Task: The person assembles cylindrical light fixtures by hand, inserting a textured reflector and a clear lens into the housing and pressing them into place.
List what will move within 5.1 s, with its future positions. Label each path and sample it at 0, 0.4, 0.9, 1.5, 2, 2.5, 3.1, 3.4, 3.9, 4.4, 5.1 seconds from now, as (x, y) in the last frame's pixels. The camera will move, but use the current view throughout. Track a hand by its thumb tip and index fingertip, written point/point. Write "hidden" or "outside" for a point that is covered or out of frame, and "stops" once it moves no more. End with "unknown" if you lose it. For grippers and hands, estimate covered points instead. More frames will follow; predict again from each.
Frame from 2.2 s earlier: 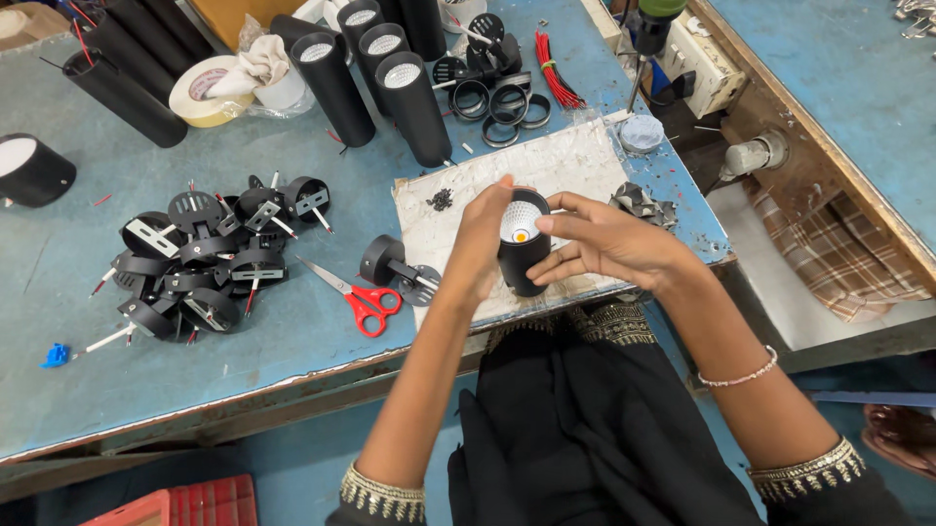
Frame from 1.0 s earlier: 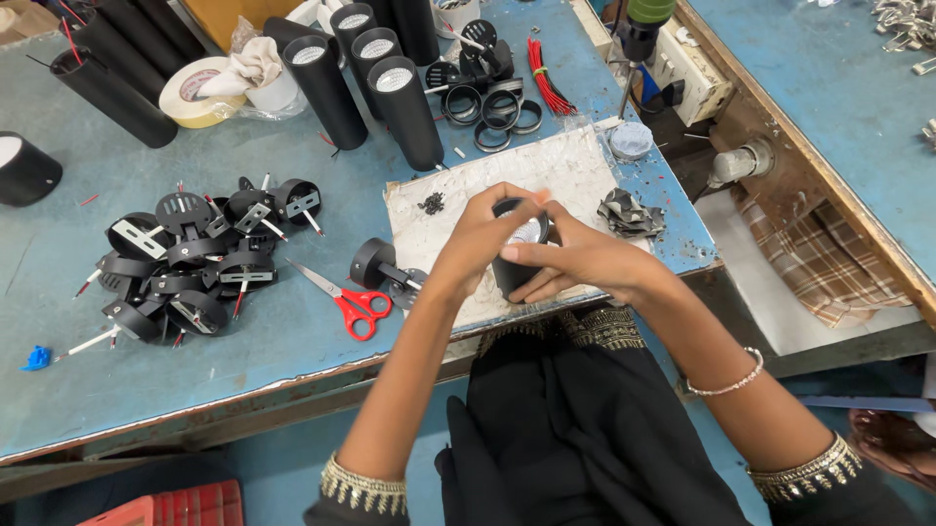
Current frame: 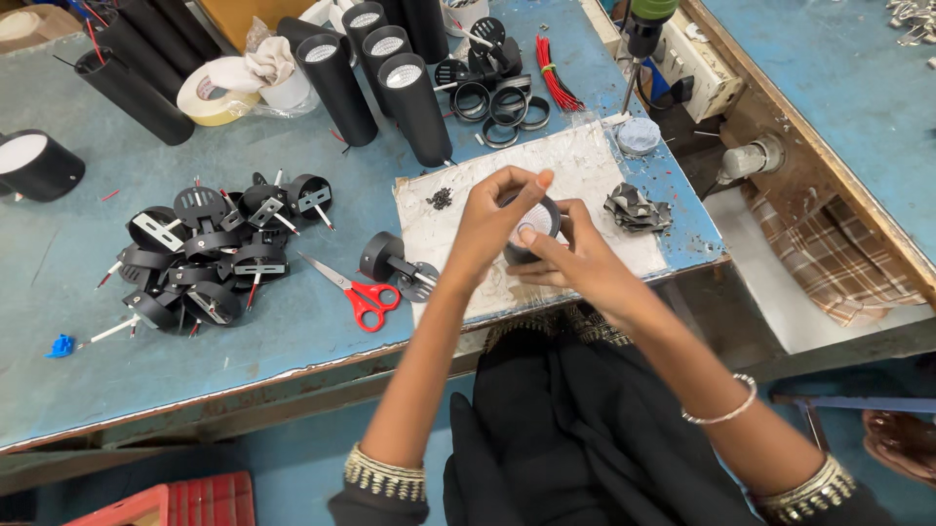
black cylindrical light fixture with reflector: (532, 231) (542, 237) (543, 260) (546, 248) (535, 251) (541, 237) (540, 237) (551, 241) (551, 248) (549, 231) (331, 121)
left hand: (547, 192)/(552, 195) (533, 241)/(499, 219) (521, 240)/(513, 233) (527, 253)/(505, 221) (523, 241)/(512, 229) (529, 236)/(515, 213) (541, 236)/(518, 211) (539, 242)/(518, 219) (536, 224)/(535, 223) (513, 217)/(541, 192) (405, 126)/(327, 109)
right hand: (532, 233)/(541, 212) (565, 218)/(568, 230) (561, 266)/(552, 249) (568, 222)/(573, 246) (562, 241)/(572, 245) (571, 217)/(585, 241) (569, 216)/(588, 237) (577, 211)/(606, 244) (581, 228)/(583, 248) (541, 264)/(561, 222) (560, 218)/(551, 214)

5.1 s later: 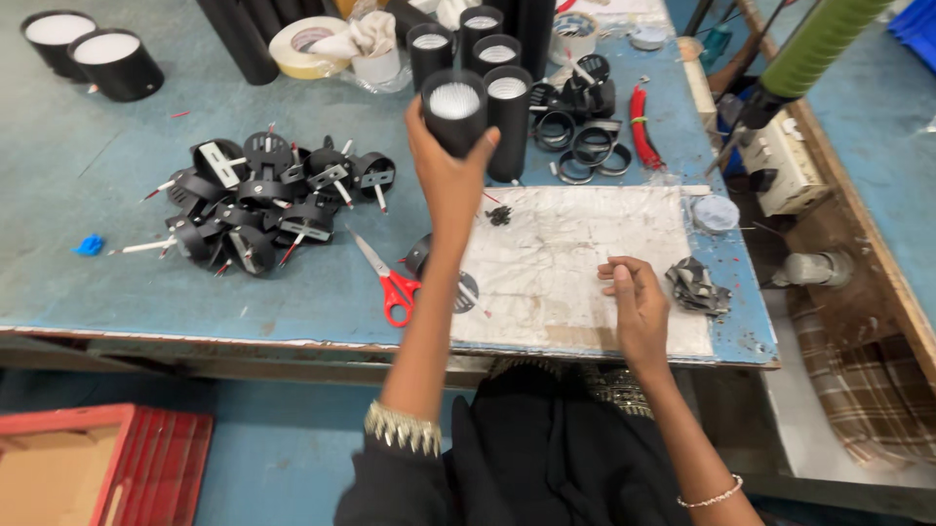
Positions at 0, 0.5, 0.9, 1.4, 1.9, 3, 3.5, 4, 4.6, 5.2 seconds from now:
left hand: (496, 134)/(427, 96) (469, 117)/(427, 73) (380, 66)/(358, 83) (323, 110)/(332, 120) (523, 300)/(526, 295) (564, 307)/(550, 304) (553, 302)/(553, 297) (552, 302)/(551, 298) (432, 306)/(449, 246) (276, 199)/(299, 148)
right hand: (619, 269)/(610, 261) (600, 271)/(596, 272) (599, 273)/(597, 274) (597, 270)/(597, 273) (607, 279)/(605, 281) (608, 279)/(604, 279) (602, 281)/(598, 281) stops

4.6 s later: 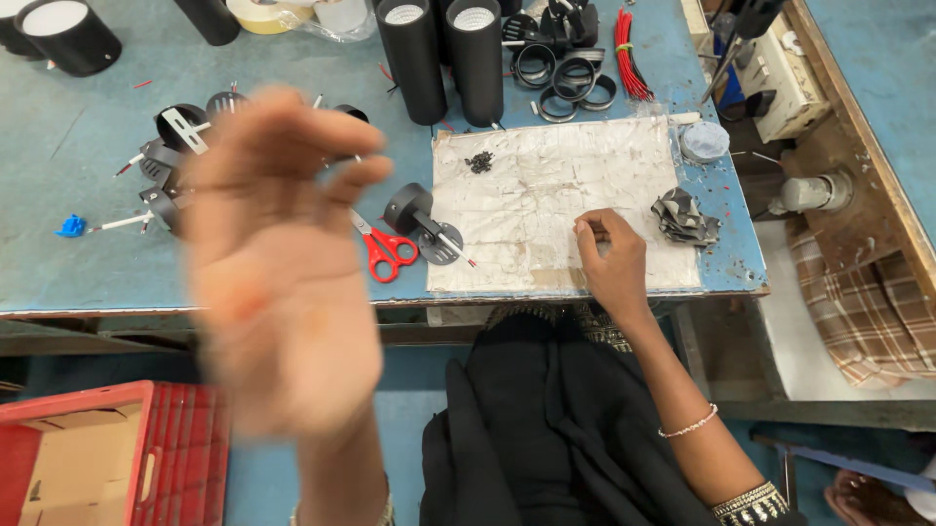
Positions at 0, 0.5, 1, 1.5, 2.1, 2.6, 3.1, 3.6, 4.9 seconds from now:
black cylindrical light housing: (208, 19) (208, 19) (208, 19) (208, 19) outside (521, 207) (584, 249) (572, 255) (521, 260)
left hand: (375, 240)/(392, 177) (184, 133)/(207, 77) outside outside outside (456, 199)/(484, 197) (541, 260)/(516, 224) (576, 267)/(554, 214) (580, 255)/(545, 208)
right hand: (582, 223)/(581, 223) (585, 225)/(584, 224) (574, 228)/(576, 223) (584, 230)/(588, 227) (578, 232)/(582, 229) (527, 275)/(608, 168) (546, 286)/(596, 211) (544, 291)/(578, 214) outside

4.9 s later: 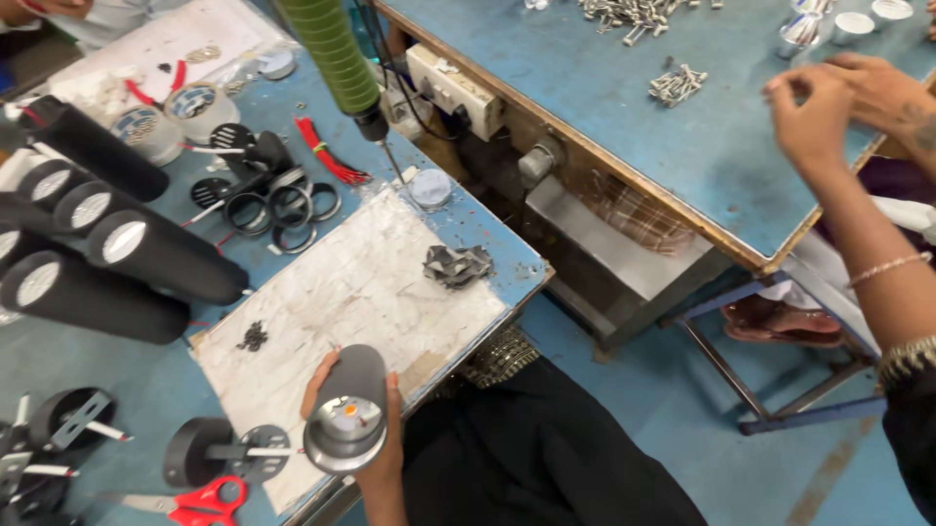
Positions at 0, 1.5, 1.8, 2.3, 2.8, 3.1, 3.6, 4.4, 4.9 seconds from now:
black cylindrical light housing: (348, 411) (353, 377) (367, 353) (392, 363) (410, 364) (415, 368) stops
textured silver reflector cup: hidden hidden (605, 173) (370, 383) (371, 384) (369, 407) (384, 403) stops
left hand: (390, 375)/(325, 365) (399, 362)/(351, 348) (407, 357)/(353, 338) (424, 377)/(362, 346) (430, 388)/(382, 350) (434, 394)/(384, 352) (434, 403)/(389, 353) stops

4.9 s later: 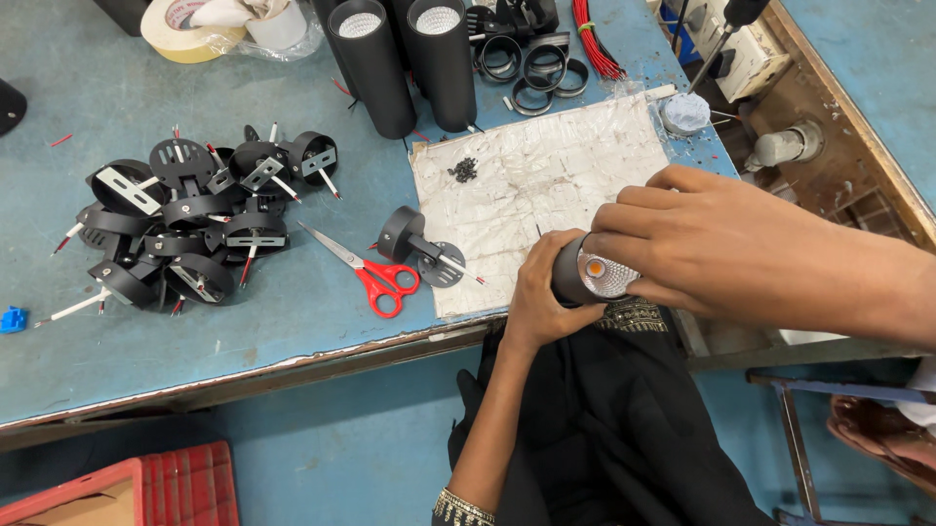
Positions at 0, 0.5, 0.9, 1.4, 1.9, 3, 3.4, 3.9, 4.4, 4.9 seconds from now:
black cylindrical light housing: (589, 270) (589, 269) (591, 270) (589, 266) (589, 266) (589, 258) (592, 249) stops
textured silver reflector cup: (607, 269) (607, 268) (609, 267) (606, 265) (607, 263) (599, 250) (599, 241) (601, 241) (599, 240) (599, 233)
left hand: (602, 305)/(585, 237) (602, 304)/(584, 235) (603, 304)/(584, 236) (604, 302)/(583, 235) (604, 304)/(583, 235) (604, 293)/(579, 229) (605, 290)/(579, 226) stops
right hand: (647, 303)/(593, 247) (654, 286)/(588, 245) (647, 297)/(599, 232) (636, 297)/(595, 236) (639, 298)/(597, 231) (617, 275)/(595, 222) (622, 263)/(584, 217) (634, 265)/(588, 225) (623, 261)/(620, 231) (616, 237)/(591, 201)

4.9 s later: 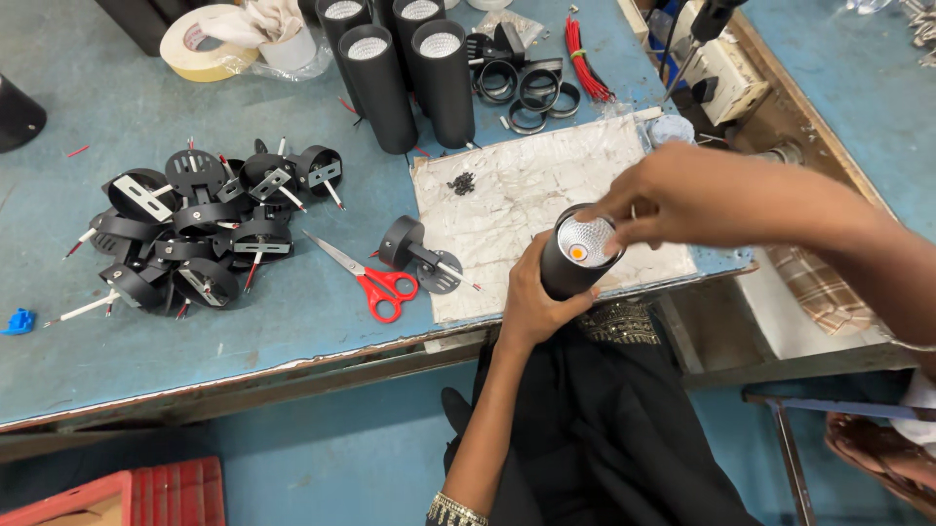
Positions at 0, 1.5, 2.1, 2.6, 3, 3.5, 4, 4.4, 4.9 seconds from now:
black cylindrical light housing: (579, 253) (567, 250) stops
textured silver reflector cup: (586, 240) (575, 233) stops
black retaining ring: (537, 89) (586, 226) (581, 224) stops
left hand: (596, 292)/(568, 235) (586, 272)/(546, 226) (587, 273)/(549, 226) (585, 275)/(547, 227) (584, 271)/(541, 225) stops
right hand: (602, 242)/(579, 211) (601, 269)/(545, 207) (577, 262)/(560, 189) (590, 276)/(538, 203) (553, 239)/(613, 204) (559, 223)/(620, 199) (562, 237)/(615, 200) (586, 253)/(541, 218) (605, 251)/(536, 214)

